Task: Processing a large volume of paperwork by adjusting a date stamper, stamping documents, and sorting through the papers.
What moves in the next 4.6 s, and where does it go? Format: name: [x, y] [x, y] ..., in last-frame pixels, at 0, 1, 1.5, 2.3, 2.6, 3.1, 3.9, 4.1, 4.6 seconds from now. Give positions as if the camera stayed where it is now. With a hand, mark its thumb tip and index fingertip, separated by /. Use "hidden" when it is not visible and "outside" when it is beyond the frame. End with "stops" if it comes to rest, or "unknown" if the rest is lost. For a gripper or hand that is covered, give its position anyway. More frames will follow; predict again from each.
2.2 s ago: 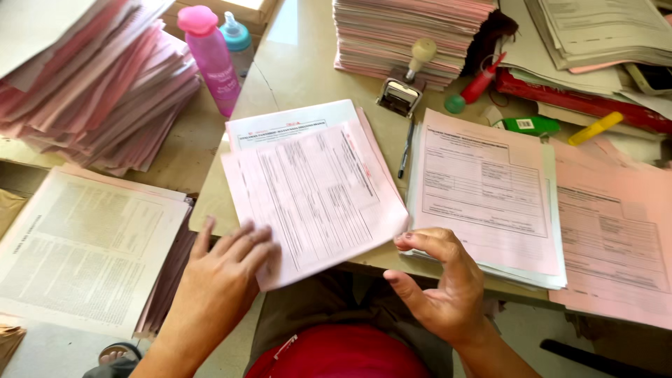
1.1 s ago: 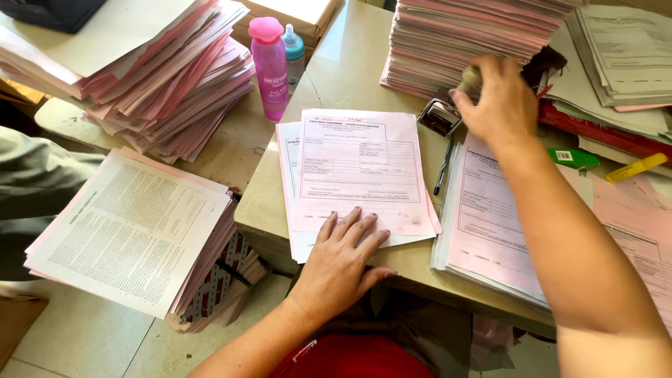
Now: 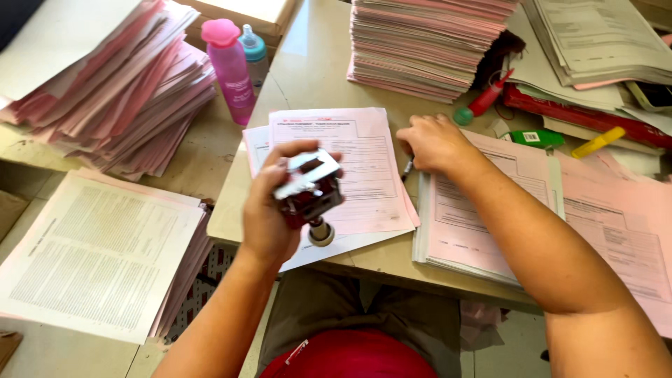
metal date stamper with cream knob: [310, 192] [342, 221] [346, 230] [344, 220] [345, 223] [341, 225] [337, 214] [328, 196] [460, 191]
black ballpoint pen: [407, 168] [468, 119] [441, 193] [393, 205] [394, 210] [387, 208] [402, 168] [418, 142] [418, 142]
left hand: [289, 168]/[314, 147] [329, 201]/[355, 193] [334, 209]/[359, 201] [330, 202]/[363, 191] [333, 202]/[363, 194] [331, 205]/[361, 196] [320, 196]/[351, 183] [296, 169]/[329, 155] [394, 160]/[453, 172]
right hand: [419, 154]/[410, 155] [437, 132]/[447, 120] [411, 202]/[427, 190] [375, 207]/[361, 181] [381, 213]/[371, 180] [371, 211]/[364, 180] [382, 188]/[375, 155] [428, 166]/[405, 138] [479, 224]/[484, 222]

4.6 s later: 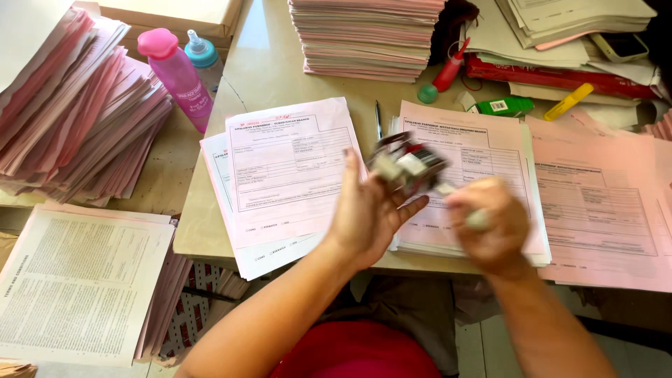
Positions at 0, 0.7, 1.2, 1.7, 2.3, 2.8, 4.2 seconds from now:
metal date stamper with cream knob: [418, 174] [428, 113] [272, 145] [256, 153] [260, 151] [359, 86] [375, 73]
pink form sheet: [467, 171] [395, 197] [343, 207] [340, 206] [342, 208] [338, 201] [289, 180]
left hand: [346, 151]/[413, 154] [359, 252]/[367, 255] [322, 258]/[325, 247] [318, 257]/[322, 247] [314, 257]/[321, 250] [313, 262]/[322, 258] [310, 251]/[307, 221]
right hand: [442, 205]/[447, 202] [465, 97]/[478, 99] [260, 125]/[276, 123] [240, 132]/[254, 128] [243, 131]/[262, 122] [344, 60]/[366, 57] [501, 325]/[490, 298]

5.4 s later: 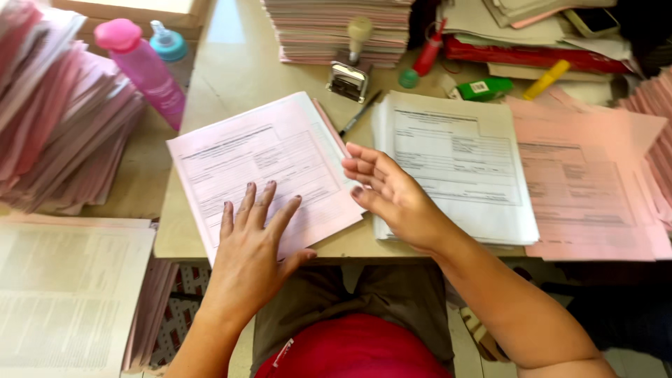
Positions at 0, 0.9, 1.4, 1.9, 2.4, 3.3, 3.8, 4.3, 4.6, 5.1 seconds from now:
set of pink and white forms: hidden hidden [271, 170] [222, 102] [271, 131] [239, 110] [186, 135] [16, 310] [36, 304] [37, 307]
pink form sheet: [268, 176] [250, 186] hidden hidden hidden hidden hidden hidden hidden hidden
pink form sheet: hidden hidden hidden [289, 224] [289, 224] [289, 224] [289, 224] [289, 224] [272, 182] [278, 183]
left hand: [311, 253]/[296, 199] [304, 234]/[278, 190] [302, 235]/[277, 193] [158, 143]/[121, 107] [207, 151]/[200, 132] [146, 187]/[140, 152] [91, 242]/[93, 233] [10, 346]/outside [37, 339]/[5, 346] [82, 312]/[7, 298]
right hand: [355, 193]/[349, 150] [290, 198]/[280, 161] [301, 158]/[322, 115] [304, 110]/[301, 78] [301, 124]/[309, 71] [309, 154]/[306, 119] [302, 185]/[299, 136] [311, 214]/[302, 171] [277, 278]/[261, 225] [298, 235]/[274, 233]

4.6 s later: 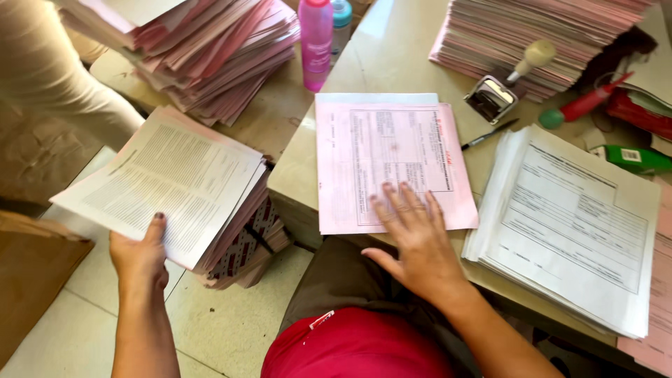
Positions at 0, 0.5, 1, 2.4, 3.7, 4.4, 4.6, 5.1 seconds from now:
metal date stamper with cream knob: [501, 90] [501, 90] [501, 90] [501, 90] [391, 157] [406, 187] [407, 188] [413, 203]
black ballpoint pen: [489, 134] [489, 134] [489, 134] [489, 134] [477, 139] [570, 95] [536, 146] [524, 201]
set of pink and white forms: [163, 187] [177, 187] stops
left hand: [159, 213]/[136, 209] [216, 207]/[173, 172] [353, 215]/[360, 210] [447, 253]/[450, 184] [380, 115]/[413, 110] [406, 161]/[436, 158] [412, 164]/[445, 159] [411, 174]/[440, 176]
right hand: [364, 252]/[374, 199] [402, 223]/[383, 211] [420, 225]/[442, 201] [488, 189]/[542, 126] [489, 136]/[486, 135] [511, 121]/[515, 104] [483, 149]/[492, 149] [472, 184]/[461, 182]

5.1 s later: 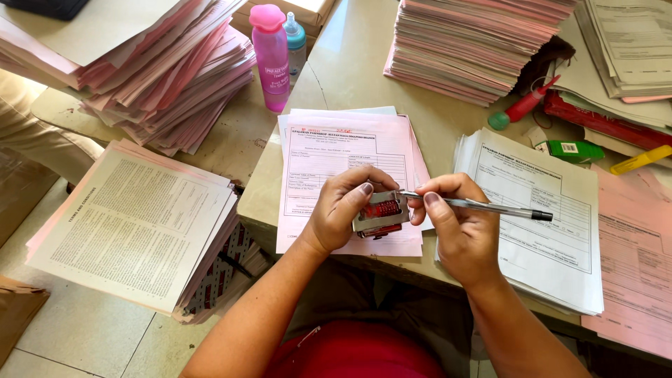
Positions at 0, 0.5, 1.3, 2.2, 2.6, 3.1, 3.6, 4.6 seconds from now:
metal date stamper with cream knob: [380, 214] [382, 212] [382, 213] [378, 204] [376, 208] [374, 209] [380, 205] [380, 199]
black ballpoint pen: [477, 206] [472, 216] [467, 221] [432, 206] [427, 208] [426, 208] [432, 209] [425, 203]
right hand: [429, 195]/[419, 192] [423, 210]/[418, 213] [417, 209]/[411, 218] [408, 198]/[404, 170] [403, 199]/[396, 172] [402, 200]/[396, 172] [410, 198]/[404, 169] [402, 192]/[394, 167]

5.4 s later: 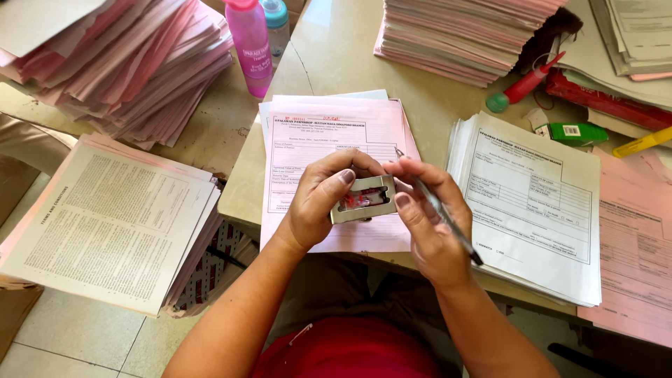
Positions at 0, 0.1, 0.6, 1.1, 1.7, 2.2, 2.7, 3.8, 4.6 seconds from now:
metal date stamper with cream knob: [363, 200] [365, 205] [362, 204] [368, 204] [366, 211] [368, 214] [365, 211] [365, 211] [354, 201]
black ballpoint pen: [439, 207] [434, 201] [429, 201] [440, 207] [463, 226] [463, 233] [420, 212] [422, 211] [486, 137]
left hand: [356, 178]/[387, 174] [356, 179]/[386, 176] [357, 179]/[388, 178] [363, 184]/[393, 180] [358, 189]/[387, 185] [359, 189]/[388, 186] [358, 185]/[383, 183] [355, 194]/[388, 187] [340, 177]/[368, 174]
right hand: [401, 198]/[406, 166] [394, 195]/[404, 160] [392, 194]/[399, 163] [401, 199]/[408, 163] [414, 212]/[405, 208] [411, 213]/[403, 221] [403, 194]/[388, 178] [407, 192]/[384, 169] outside

